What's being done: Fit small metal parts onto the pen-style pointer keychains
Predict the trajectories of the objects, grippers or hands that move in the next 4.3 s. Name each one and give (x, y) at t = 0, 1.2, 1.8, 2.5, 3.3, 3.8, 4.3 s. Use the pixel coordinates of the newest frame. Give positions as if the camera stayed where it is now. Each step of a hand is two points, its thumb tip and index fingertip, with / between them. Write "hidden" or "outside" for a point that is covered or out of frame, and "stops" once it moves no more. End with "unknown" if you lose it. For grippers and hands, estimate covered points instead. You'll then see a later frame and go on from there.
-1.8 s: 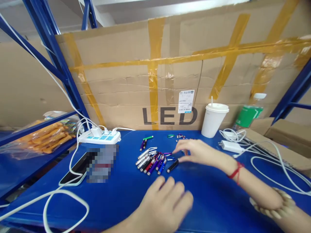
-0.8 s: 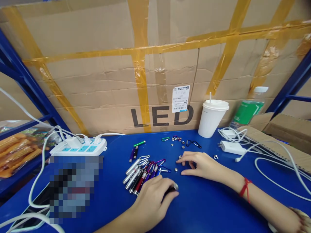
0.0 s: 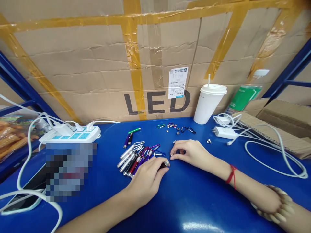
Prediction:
black pen-style pointer body: (163, 165) (161, 161) (157, 161) (158, 165) (159, 163) (161, 162) (163, 164)
small silver metal end cap: hidden hidden hidden hidden (187, 146) (180, 148) (170, 152)
left hand: (165, 166)/(169, 167) (161, 162)/(167, 158) (159, 161)/(164, 159) (158, 164)/(164, 162) (158, 162)/(165, 161) (161, 163)/(169, 162) (161, 164)/(167, 168)
right hand: (170, 156)/(172, 155) (181, 136)/(175, 135) (181, 137)/(178, 135) (179, 145)/(173, 142) (182, 149)/(180, 142) (171, 146)/(166, 146) (169, 148)/(166, 148)

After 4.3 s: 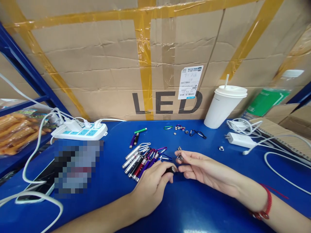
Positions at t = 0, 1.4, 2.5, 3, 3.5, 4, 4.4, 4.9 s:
black pen-style pointer body: (170, 170) (170, 171) (168, 168) (171, 172) (171, 176) (170, 171) (170, 169) (173, 177)
small silver metal end cap: (179, 158) (178, 167) (174, 168) (178, 173) (177, 176) (176, 171) (174, 168) (177, 178)
left hand: (168, 170)/(175, 174) (171, 172)/(174, 178) (169, 169)/(176, 164) (170, 172)/(179, 176) (170, 175)/(170, 181) (172, 173)/(179, 167) (169, 171)/(176, 164) (172, 177)/(181, 180)
right hand: (178, 154)/(174, 153) (178, 164)/(174, 162) (181, 172)/(173, 169) (182, 174)/(177, 178) (178, 178)/(179, 180) (175, 172)/(182, 175) (176, 171)/(175, 167) (182, 175)/(179, 181)

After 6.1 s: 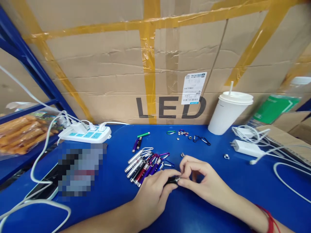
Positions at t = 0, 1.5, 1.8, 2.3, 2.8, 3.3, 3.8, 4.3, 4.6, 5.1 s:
black pen-style pointer body: (172, 180) (174, 188) (173, 184) (171, 181) (171, 177) (174, 181) (176, 188) (175, 185) (174, 182) (176, 181)
small silver metal end cap: (177, 179) (178, 187) (177, 182) (177, 180) (176, 177) (179, 181) (181, 189) (179, 184) (178, 181) (180, 181)
left hand: (172, 182)/(180, 176) (173, 186)/(171, 195) (173, 183)/(172, 190) (175, 183)/(182, 178) (171, 178)/(177, 175) (172, 182)/(179, 184) (175, 188)/(181, 190) (172, 184)/(181, 186) (172, 181)/(183, 182) (176, 183)/(185, 176)
right hand: (176, 178)/(188, 184) (177, 191)/(189, 195) (175, 182)/(189, 188) (177, 181)/(187, 184) (180, 181)/(175, 175) (183, 181)/(183, 188) (182, 188)/(185, 197) (177, 191)/(185, 193) (177, 185)/(183, 189) (178, 187)/(186, 183)

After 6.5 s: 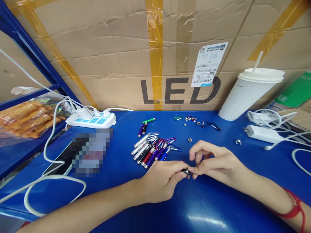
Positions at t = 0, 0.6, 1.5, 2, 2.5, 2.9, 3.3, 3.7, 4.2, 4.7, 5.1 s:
black pen-style pointer body: (184, 171) (181, 171) (174, 168) (177, 176) (177, 174) (204, 169) (205, 152) (199, 138) (193, 135) stops
left hand: (185, 173)/(195, 179) (182, 171)/(183, 174) (184, 165)/(186, 163) (186, 173)/(187, 171) (187, 174)/(186, 163) (214, 174)/(207, 163) (215, 156)/(211, 149) (202, 139)/(203, 142) (197, 137)/(197, 133) (202, 139)/(203, 133) (199, 136)/(201, 129)
right hand: (194, 170)/(194, 177) (186, 172)/(199, 177) (205, 133)/(205, 134) (198, 133)/(194, 125) (199, 141)/(195, 140) (203, 141)/(197, 135) (209, 138)/(204, 131) (208, 128)/(199, 122) (204, 143)/(199, 131) (210, 141)/(202, 133) (207, 140)/(198, 130)

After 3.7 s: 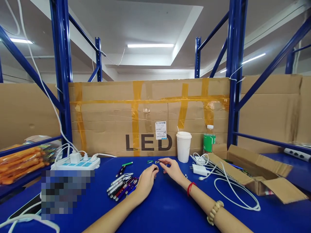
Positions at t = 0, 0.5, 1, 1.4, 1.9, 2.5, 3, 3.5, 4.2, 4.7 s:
left hand: (156, 169)/(159, 174) (155, 169)/(157, 168) (156, 170)/(160, 168) (155, 168)/(158, 165) (157, 170)/(160, 170) (159, 174)/(159, 176) (158, 172)/(159, 172) (158, 173)/(161, 170) (157, 172)/(159, 172) (157, 171)/(159, 170)
right hand: (161, 163)/(159, 161) (157, 171)/(157, 166) (157, 168)/(157, 166) (157, 169)/(156, 165) (158, 171)/(157, 168) (159, 174)/(161, 175) (158, 170)/(160, 172) (157, 171)/(162, 175) (156, 170)/(160, 175) (157, 170)/(155, 167)

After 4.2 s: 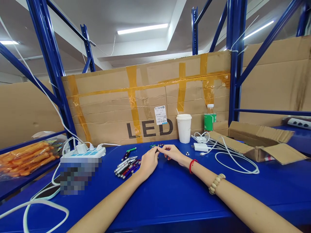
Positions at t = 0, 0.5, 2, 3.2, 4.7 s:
right hand: (157, 148)/(162, 153) (159, 149)/(157, 147) (157, 152)/(158, 150) (159, 157)/(157, 157) (159, 147)/(158, 147)

